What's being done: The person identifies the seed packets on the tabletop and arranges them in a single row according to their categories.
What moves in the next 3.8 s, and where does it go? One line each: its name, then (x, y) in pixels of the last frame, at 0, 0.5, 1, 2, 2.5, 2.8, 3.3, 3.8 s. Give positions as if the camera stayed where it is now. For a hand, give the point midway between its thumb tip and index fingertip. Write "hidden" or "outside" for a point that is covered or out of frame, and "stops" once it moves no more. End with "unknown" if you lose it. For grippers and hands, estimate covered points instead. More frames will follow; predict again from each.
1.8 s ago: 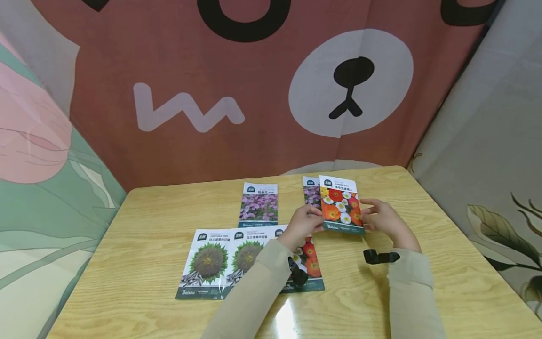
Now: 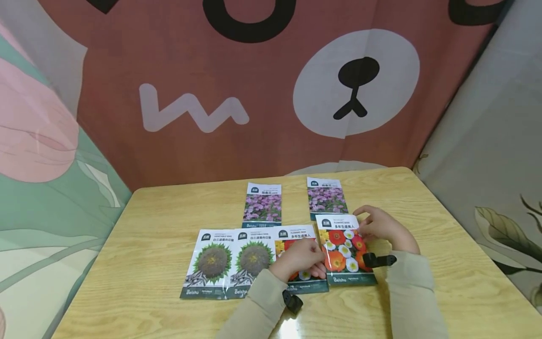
left hand: (329, 262) (330, 267) (325, 268) (327, 265) (322, 256) (308, 240) (277, 215) (250, 209)
right hand: (359, 224) (357, 227) (353, 227) (353, 227) (352, 222) (345, 218) (323, 208) (296, 207)

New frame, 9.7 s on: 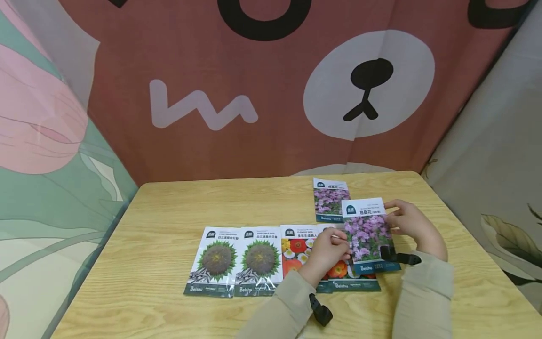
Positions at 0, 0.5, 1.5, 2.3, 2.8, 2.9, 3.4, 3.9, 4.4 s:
purple flower seed packet: (369, 235) (382, 244) (385, 252) stops
left hand: (352, 244) (365, 251) (372, 258) (374, 260) (375, 260) (375, 260) (372, 251) (353, 230) (322, 209)
right hand: (387, 212) (399, 221) (401, 235) stops

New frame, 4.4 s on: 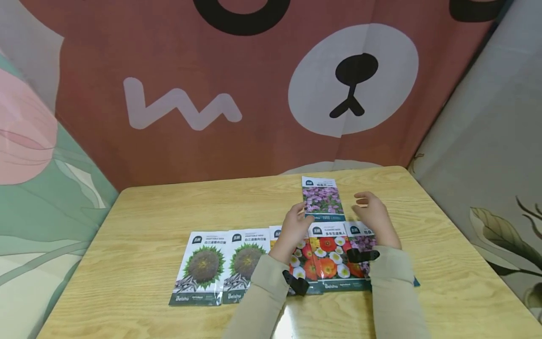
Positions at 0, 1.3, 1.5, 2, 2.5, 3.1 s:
purple flower seed packet: (323, 199) (315, 198) (312, 199) (309, 201) (313, 200) (332, 204)
left hand: (311, 209) (299, 211) (298, 211) (297, 210) (299, 213) (314, 219)
right hand: (357, 201) (336, 201) (337, 202) (335, 204) (338, 203) (351, 202)

